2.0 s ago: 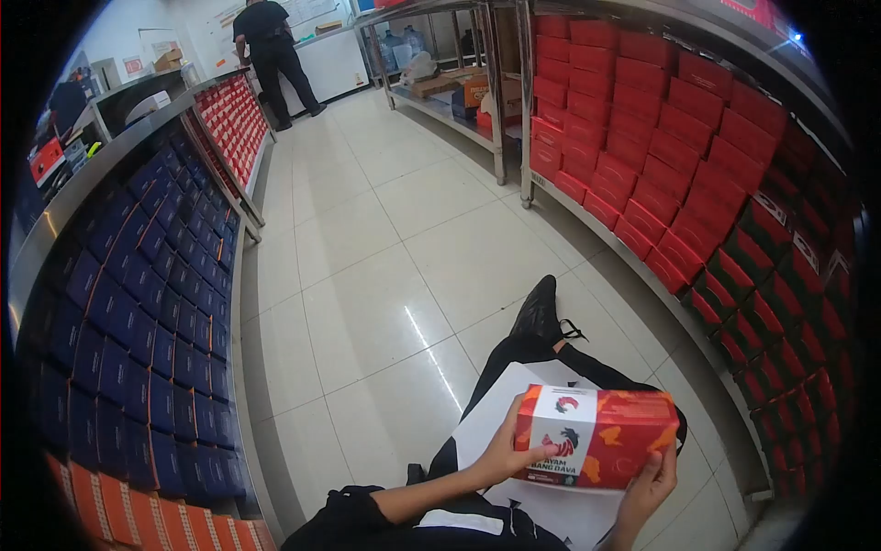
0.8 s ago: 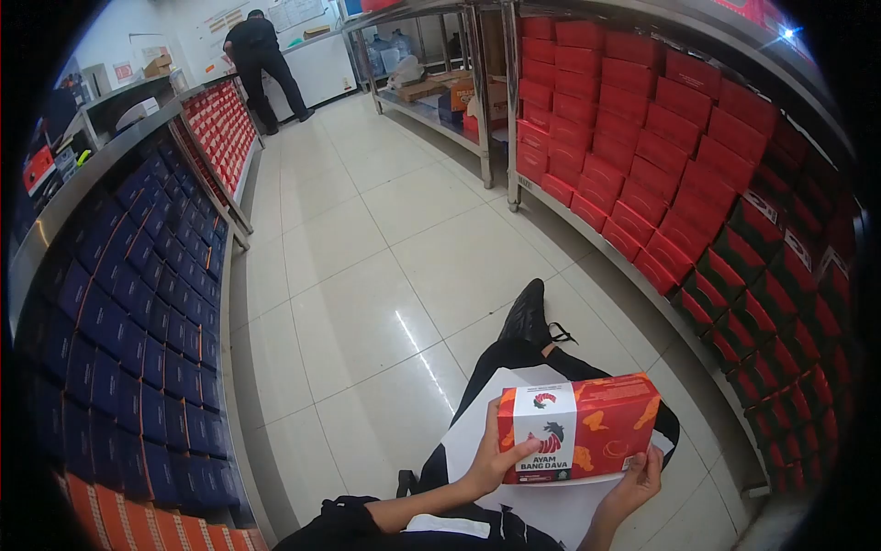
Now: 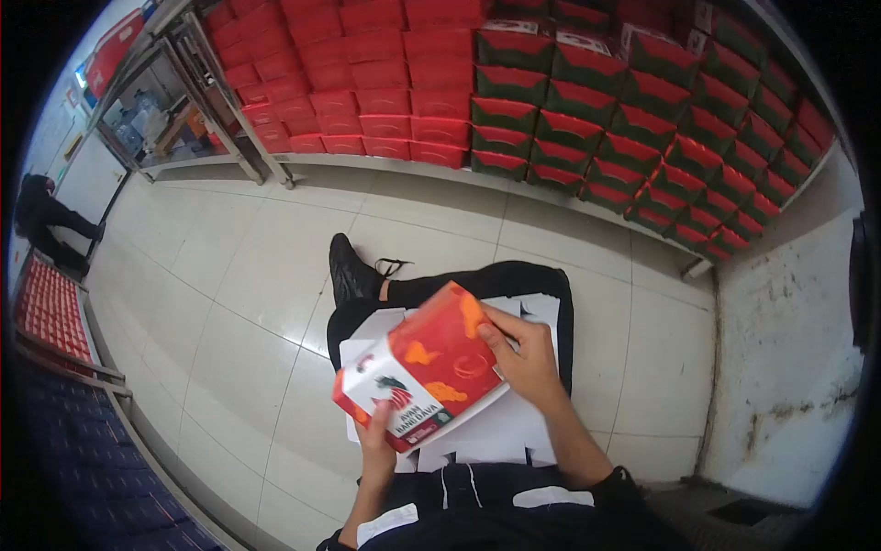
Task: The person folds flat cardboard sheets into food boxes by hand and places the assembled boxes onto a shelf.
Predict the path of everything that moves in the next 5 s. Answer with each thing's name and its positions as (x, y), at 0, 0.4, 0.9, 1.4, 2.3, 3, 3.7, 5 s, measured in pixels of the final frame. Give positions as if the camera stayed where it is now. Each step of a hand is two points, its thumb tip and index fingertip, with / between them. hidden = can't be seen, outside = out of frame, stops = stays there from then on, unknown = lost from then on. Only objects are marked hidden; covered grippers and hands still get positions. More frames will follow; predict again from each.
red and green food box: (424, 366) (442, 384) (442, 380) (464, 354) (456, 320) (578, 114) (598, 18) (590, 30)
red and green food box folded from a white-backed sheet: (489, 424) (489, 424) (489, 424) (489, 424) (489, 424) (489, 424) (489, 424) (410, 362)
left hand: (374, 400)/(365, 376) (367, 386)/(388, 374) (362, 397)/(384, 377) (425, 436)/(346, 315) (469, 396)/(374, 355) (465, 468)/(323, 462) (437, 438)/(366, 411) (458, 392)/(449, 363)
right hand: (474, 333)/(480, 298) (508, 455)/(464, 322) (492, 432)/(484, 324) (522, 408)/(519, 314) (471, 427)/(505, 364) (566, 245)/(638, 198) (567, 58)/(551, 15) (518, 391)/(498, 386)

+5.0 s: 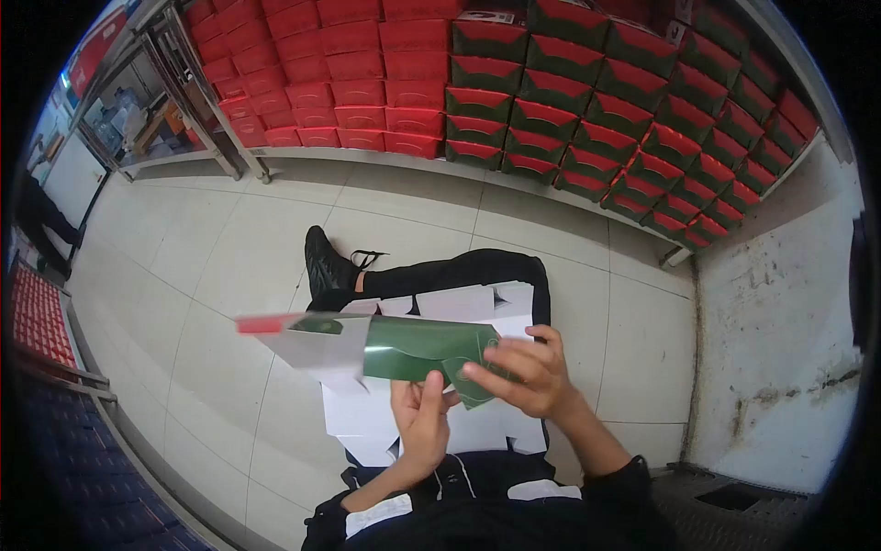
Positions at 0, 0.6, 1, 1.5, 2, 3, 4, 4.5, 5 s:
red and green food box folded from a white-backed sheet: (385, 350) (316, 306) (435, 304) (416, 244) (370, 265) (376, 288) (390, 296) (353, 269) (357, 277)
left hand: (432, 376)/(422, 347) (397, 353)/(390, 314) (326, 335)/(341, 322) (380, 376)/(387, 366) (377, 370)/(328, 382) (403, 344)/(407, 345) (336, 395)/(324, 351) (345, 365)/(293, 338) (386, 343)/(373, 329)
right hand: (493, 374)/(471, 368) (441, 355)/(432, 334) (455, 305)/(469, 265) (476, 331)/(465, 311) (441, 351)/(428, 297) (456, 338)/(447, 324) (466, 359)/(463, 303) (471, 338)/(465, 318) (423, 345)/(416, 314)

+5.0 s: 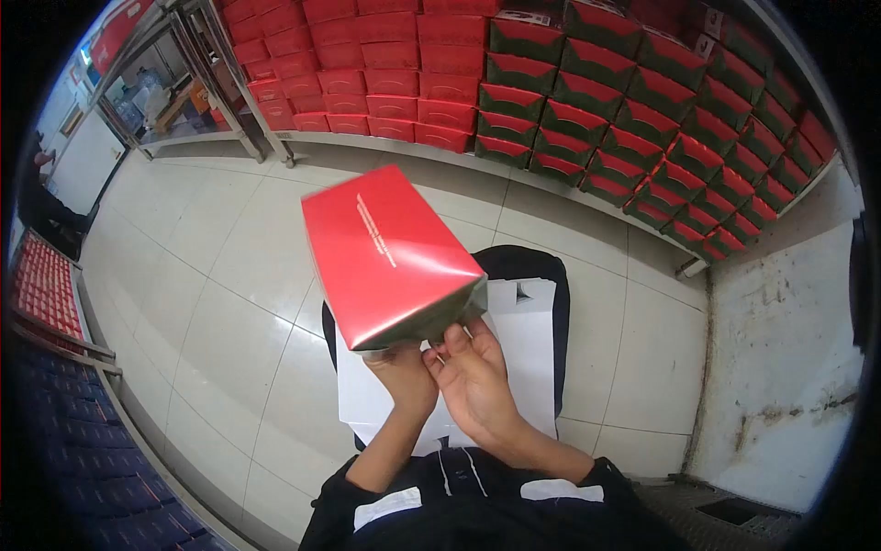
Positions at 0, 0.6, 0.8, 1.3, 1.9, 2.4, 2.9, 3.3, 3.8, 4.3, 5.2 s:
red and green food box folded from a white-backed sheet: (392, 259) (455, 346) (444, 364) (453, 366) (446, 377) (453, 375) (454, 374) (480, 379) (485, 404) (489, 451) (480, 401)
left hand: (413, 328)/(401, 314) (392, 331)/(390, 317) (378, 341)/(375, 327) (392, 374)/(377, 350) (409, 419)/(419, 341) (416, 406)/(445, 366) (441, 418)/(470, 357) (462, 443)/(459, 358) (450, 469)/(462, 379) (430, 486)/(491, 417) (441, 465)/(459, 378)
right hand: (454, 331)/(447, 300) (466, 371)/(454, 347) (521, 364)/(517, 334) (524, 381)/(522, 333) (490, 431)/(458, 355) (490, 410)/(453, 368) (477, 419)/(459, 382) (508, 398)/(519, 358) (515, 405)/(512, 383) (506, 431)/(504, 430) (509, 396)/(500, 373)

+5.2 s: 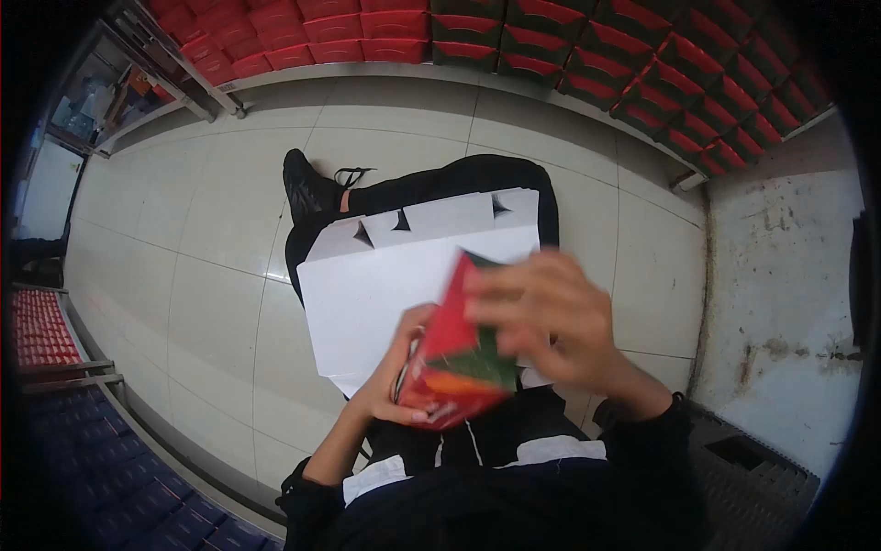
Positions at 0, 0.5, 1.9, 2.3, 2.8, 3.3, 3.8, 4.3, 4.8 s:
red and green food box folded from a white-backed sheet: (457, 344) (352, 275) (382, 283) (365, 289) (369, 289) (393, 277) (384, 279) (345, 278) (425, 250)
left hand: (424, 422)/(434, 314) (331, 301)/(368, 261) (366, 312)/(404, 272) (365, 309)/(391, 268) (357, 308)/(385, 268) (313, 309)/(372, 260) (316, 317)/(364, 270) (291, 312)/(340, 256) (451, 329)/(375, 249)
right hand: (488, 341)/(472, 313) (453, 368)/(441, 337) (482, 286)/(487, 228) (460, 267)/(453, 256) (456, 266)/(451, 252) (425, 336)/(405, 319) (418, 352)/(397, 338) (450, 350)/(447, 317) (424, 321)/(471, 228)

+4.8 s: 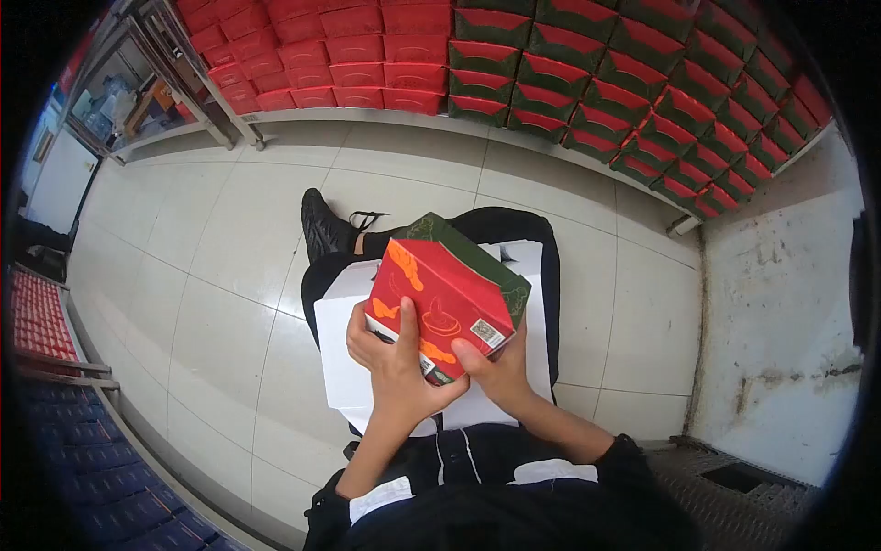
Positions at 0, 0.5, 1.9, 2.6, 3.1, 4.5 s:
red and green food box folded from a white-backed sheet: (443, 296) (405, 282) outside outside outside outside
left hand: (462, 368)/(401, 293) (402, 343)/(366, 283) (387, 297)/(359, 244) (403, 312)/(397, 265) (420, 330)/(419, 283) unknown
right hand: (442, 359)/(484, 278) (470, 307)/(521, 218) outside outside outside outside

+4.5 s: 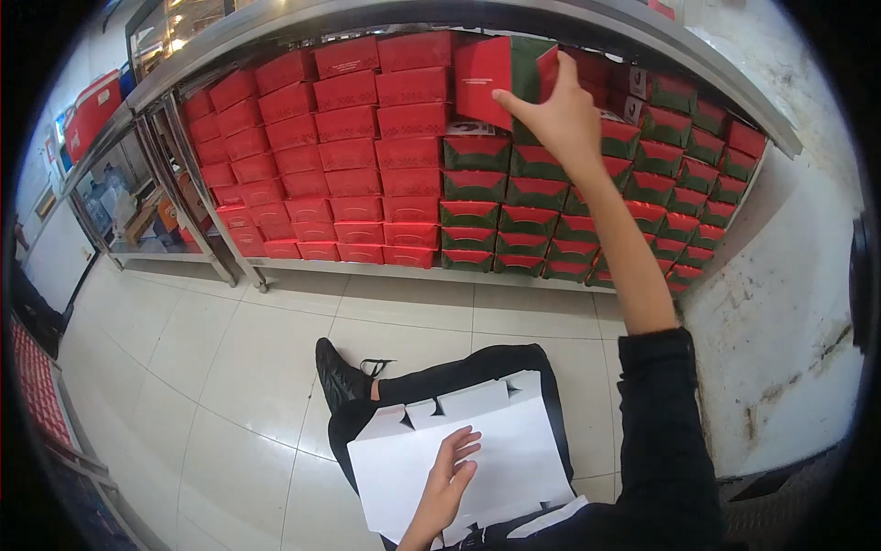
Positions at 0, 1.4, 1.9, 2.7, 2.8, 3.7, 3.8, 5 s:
red and green food box folded from a white-backed sheet: (507, 83) (486, 155) (556, 112) (496, 93) (504, 91) (507, 92) (508, 91) (503, 108)
right hand: (504, 96)/(568, 57) (505, 193)/(472, 170) (562, 171)/(546, 119) (496, 120)/(483, 71) (504, 117)/(517, 61) (520, 122)/(535, 102) (521, 119)/(536, 102) (535, 124)/(542, 102)

